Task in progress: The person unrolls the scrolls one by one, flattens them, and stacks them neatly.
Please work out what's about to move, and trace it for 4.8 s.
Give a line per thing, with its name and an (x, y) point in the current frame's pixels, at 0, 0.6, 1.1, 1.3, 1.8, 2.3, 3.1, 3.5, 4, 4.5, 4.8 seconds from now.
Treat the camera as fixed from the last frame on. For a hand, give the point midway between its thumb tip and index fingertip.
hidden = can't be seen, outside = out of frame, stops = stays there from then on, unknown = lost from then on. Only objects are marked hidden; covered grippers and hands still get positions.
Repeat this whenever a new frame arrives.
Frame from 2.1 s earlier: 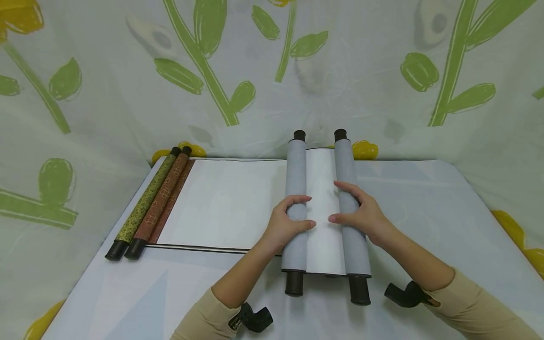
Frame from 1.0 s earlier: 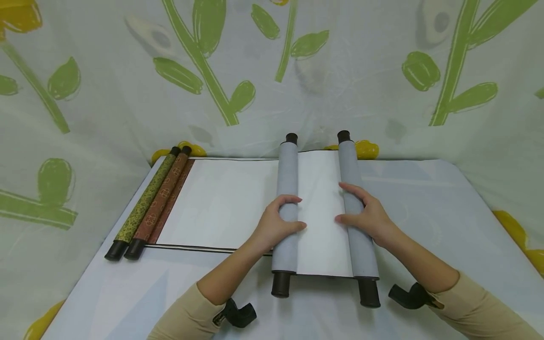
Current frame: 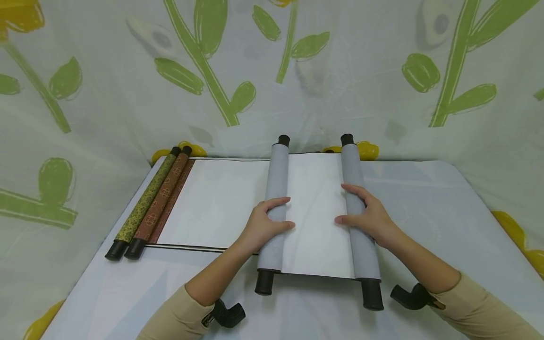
gray scroll with white paper: (316, 212) (314, 212) (316, 212) (314, 213) (311, 213) (310, 212) (308, 211) (307, 210) (306, 209) stops
left hand: (290, 212) (279, 211) (282, 212) (279, 213) (270, 212) (266, 211) (259, 209) (254, 208) (254, 209) (249, 208) (250, 205)
right hand: (338, 202) (346, 203) (345, 204) (343, 205) (347, 204) (351, 201) (355, 199) (356, 198) (355, 197) (360, 197) (359, 193)

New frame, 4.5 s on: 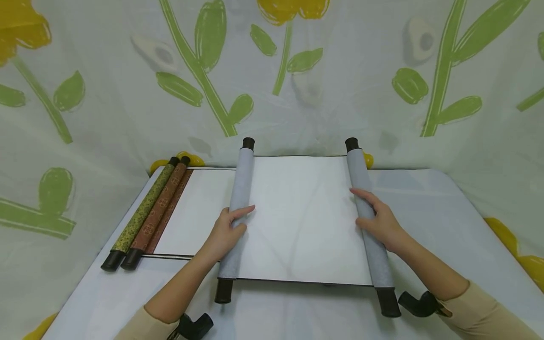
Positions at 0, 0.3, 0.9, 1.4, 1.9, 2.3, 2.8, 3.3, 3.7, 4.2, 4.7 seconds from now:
gray scroll with white paper: (303, 217) (303, 214) (302, 214) (301, 215) (299, 215) (300, 215) (297, 216) (294, 219) (292, 217) stops
left hand: (246, 216) (247, 214) (242, 212) (244, 213) (233, 211) (235, 210) (229, 210) (219, 209) (218, 210) (204, 209) (205, 210)

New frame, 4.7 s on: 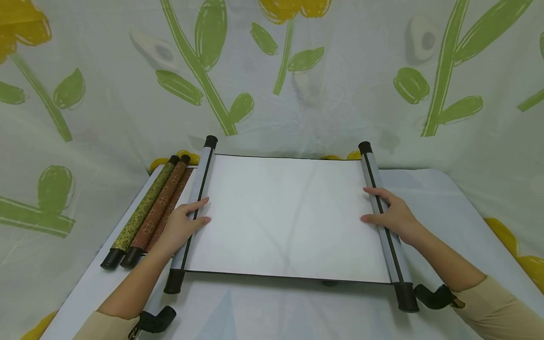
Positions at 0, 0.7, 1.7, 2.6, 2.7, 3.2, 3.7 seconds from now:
gray scroll with white paper: (289, 216) (286, 218) (280, 214) (262, 211) stops
left hand: (205, 209) (192, 208) (183, 205) (176, 199) (176, 199) (177, 203) (178, 206)
right hand: (362, 203) (371, 199) (369, 199) (343, 200) stops

